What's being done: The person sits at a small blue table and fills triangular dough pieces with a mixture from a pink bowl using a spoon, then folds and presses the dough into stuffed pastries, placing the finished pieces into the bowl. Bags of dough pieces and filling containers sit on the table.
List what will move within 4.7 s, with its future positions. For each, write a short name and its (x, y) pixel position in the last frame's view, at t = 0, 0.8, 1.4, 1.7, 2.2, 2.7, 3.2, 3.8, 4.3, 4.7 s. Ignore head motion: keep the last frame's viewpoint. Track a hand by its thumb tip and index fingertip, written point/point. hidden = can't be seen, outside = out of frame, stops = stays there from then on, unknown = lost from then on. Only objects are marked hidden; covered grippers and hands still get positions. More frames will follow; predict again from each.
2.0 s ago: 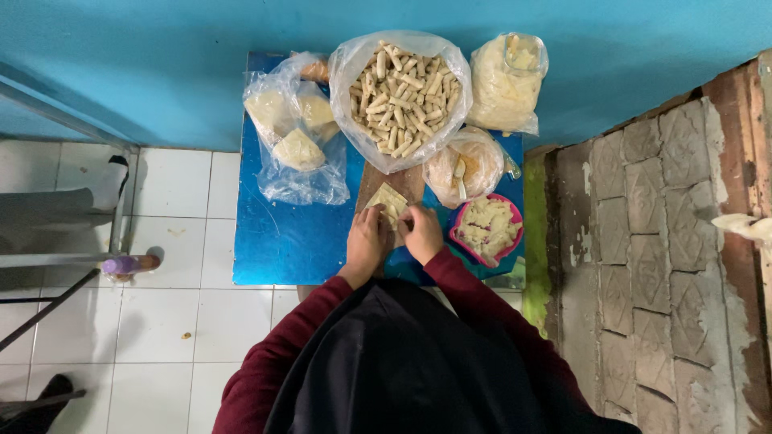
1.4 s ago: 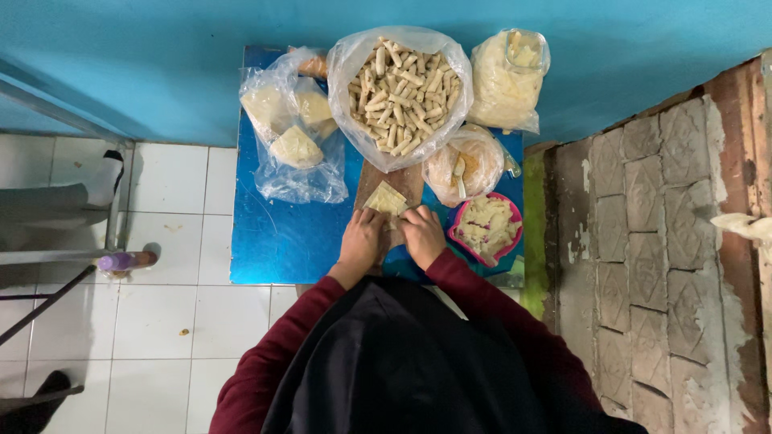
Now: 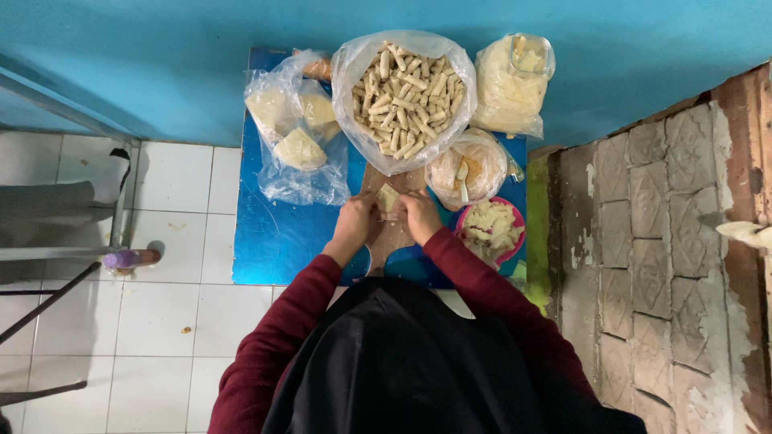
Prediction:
small plastic spoon: (463, 177) (463, 177) (463, 177) (463, 177) (463, 177) (464, 174) (470, 177) (429, 198) (404, 205) (399, 203)
left hand: (379, 214)/(374, 211) (383, 220)/(378, 211) (368, 215)/(370, 204) (376, 212)/(369, 198) (403, 167)/(410, 155) (396, 206)/(396, 195) (371, 219)/(361, 211) (376, 217)/(369, 214) (372, 213)/(368, 210) (377, 207)/(373, 203)
right hand: (393, 210)/(396, 208) (396, 210)/(393, 205) (396, 211)/(390, 199) (397, 194)/(393, 185) (446, 206)/(455, 186) (469, 182)/(468, 175) (482, 174)/(483, 172) (454, 207)/(450, 202) (429, 217)/(420, 206) (427, 223)/(416, 208)

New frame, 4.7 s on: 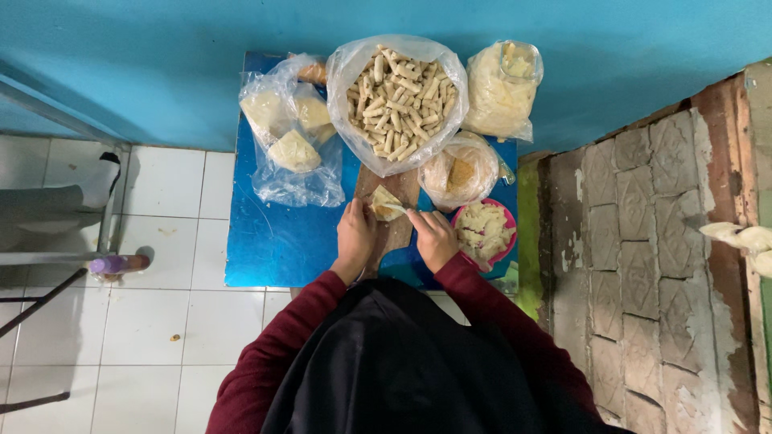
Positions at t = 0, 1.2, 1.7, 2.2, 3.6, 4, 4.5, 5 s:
small plastic spoon: (393, 206) (462, 180) stops
left hand: (371, 211)/(367, 207) (377, 214)/(376, 204) (381, 224)/(380, 213) (385, 220)/(378, 209) (374, 207)/(375, 200) (372, 204)/(374, 198) (368, 210)/(367, 194) (386, 218)/(384, 205)
right hand: (421, 226)/(410, 210) (390, 211)/(396, 202) (399, 217)/(396, 209) (389, 208)/(394, 206) (386, 201)/(384, 195) (385, 200)/(385, 200) (388, 206)/(379, 189) (400, 208)/(398, 190)

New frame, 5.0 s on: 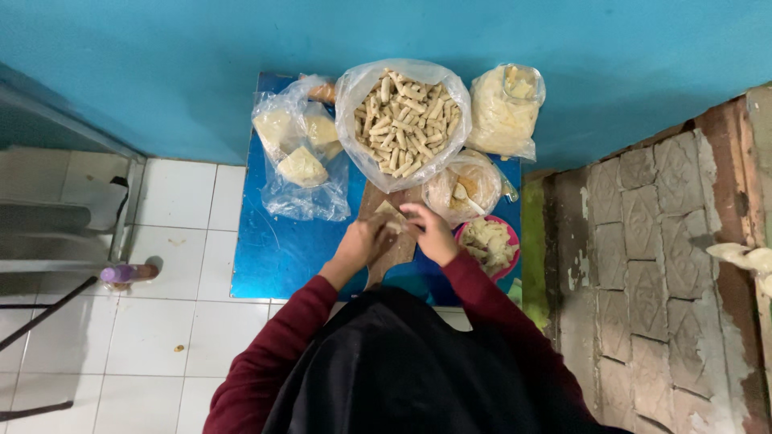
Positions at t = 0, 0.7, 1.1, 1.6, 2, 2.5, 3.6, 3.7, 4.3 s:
small plastic spoon: (466, 197) (460, 190) (467, 196) (426, 214) (397, 222) (471, 197) (463, 196) stops
left hand: (390, 233)/(388, 220) (386, 210)/(380, 207) (368, 222)/(364, 218) (370, 219)/(366, 210) (370, 221)/(366, 210) (383, 219)/(381, 205) (386, 233)/(385, 223) (386, 235)/(385, 225) (384, 226)/(382, 217)
right hand: (404, 224)/(402, 206) (473, 199)/(472, 194) (483, 196)/(484, 194) (452, 222)/(447, 216) (421, 241)/(408, 230) (480, 213)/(488, 194) (398, 233)/(396, 226) (399, 231)/(396, 226) (398, 223)/(394, 220)

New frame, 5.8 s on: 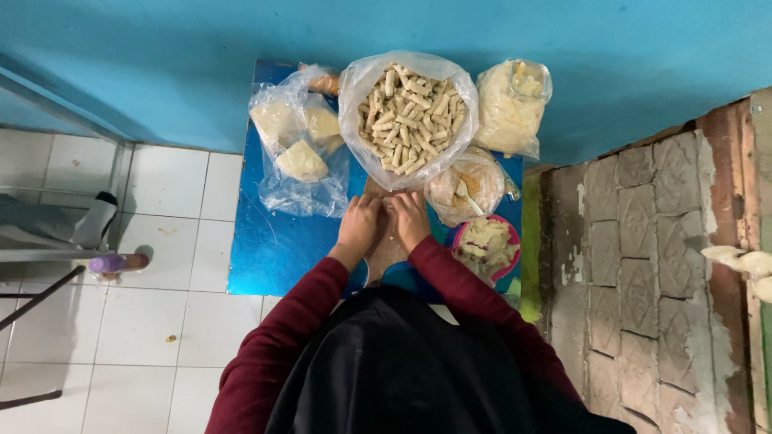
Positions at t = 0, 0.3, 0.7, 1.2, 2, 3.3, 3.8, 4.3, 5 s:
triangular dough wrapper: (386, 201) (387, 201) (382, 195) (399, 227) hidden (432, 251) (431, 243) (432, 251) (433, 266)
left hand: (382, 212)/(382, 199) (378, 208)/(384, 194) (368, 202)/(372, 182) (403, 231)/(406, 225) (361, 100)/(346, 86) (426, 253)/(437, 241) (426, 248)/(431, 235) (428, 255)/(438, 235) (429, 266)/(439, 251)
right hand: (388, 204)/(387, 198) (391, 212)/(385, 200) (387, 193)/(379, 181) (416, 231)/(414, 220) (463, 276)/(471, 262) (453, 273)/(440, 242) (470, 264)/(451, 251) (478, 269)/(450, 259) (475, 273)/(447, 267)

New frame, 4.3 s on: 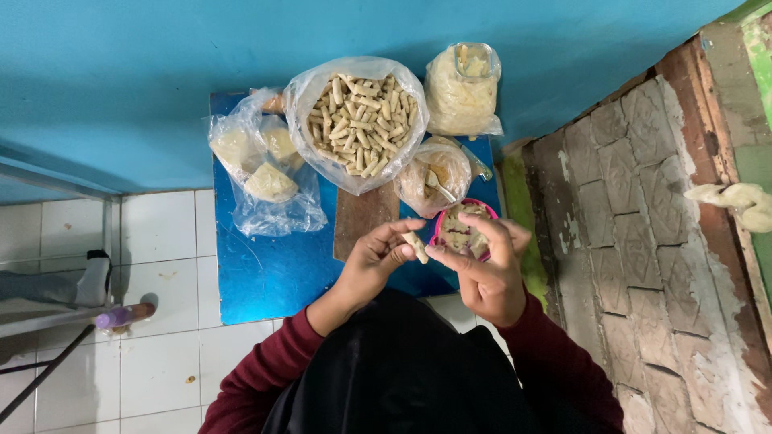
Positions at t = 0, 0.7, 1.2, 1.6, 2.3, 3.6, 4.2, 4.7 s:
triangular dough wrapper: (415, 246) (419, 260) (386, 164) hidden hidden hidden hidden hidden
thin stack of dough wrappers: hidden hidden hidden hidden hidden hidden (340, 252) (359, 249)
stack of dough wrappers: hidden hidden hidden hidden hidden hidden (327, 244) (344, 250)
left hand: (411, 250)/(419, 228) (415, 261)/(422, 244) (377, 175)/(378, 149) (336, 224)/(328, 214) (285, 200)/(294, 186) (293, 176)/(287, 162) (332, 250)/(334, 240) (355, 256)/(347, 254)
right hand: (461, 255)/(430, 250) (458, 259)/(428, 259) (463, 254)/(436, 250) (455, 253)/(432, 243) (421, 260)/(399, 252) (374, 260)/(357, 252) (354, 244)/(351, 241) (367, 250)/(367, 231)

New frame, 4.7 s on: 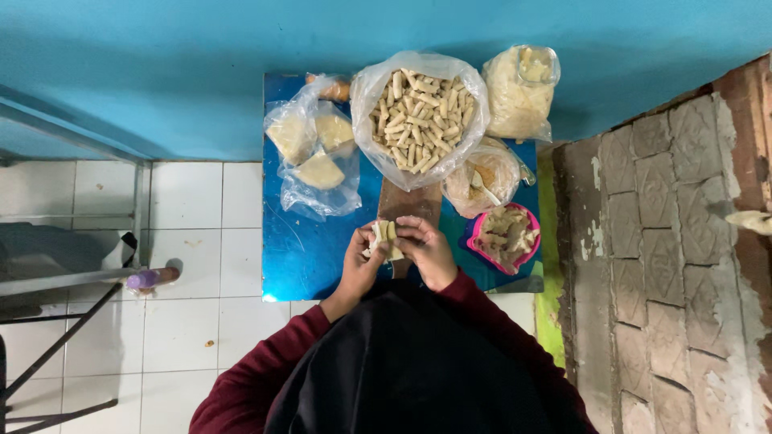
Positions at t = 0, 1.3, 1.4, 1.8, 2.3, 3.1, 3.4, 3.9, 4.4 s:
thin stack of dough wrappers: (390, 239) (394, 245) (393, 245) (396, 244) (395, 234) (403, 236) (403, 247) (401, 257) (396, 245)
stack of dough wrappers: (375, 239) (376, 241) (375, 244) (379, 241) (359, 222) (318, 200) stops
left hand: (384, 245)/(376, 242) (379, 244)/(376, 240) (381, 246)/(378, 241) (385, 247)/(379, 245) (354, 226)/(348, 224) (385, 233)/(389, 208) (391, 252)/(389, 224) (386, 229)/(392, 220) (387, 229)/(402, 221)
right hand: (398, 241)/(399, 222) (396, 239)/(396, 221) (395, 240)/(396, 221) (396, 237)/(398, 219) (411, 228)/(410, 215) (406, 227)/(404, 214) (406, 237)/(404, 224) (407, 247)/(404, 233) (406, 241)/(412, 233)

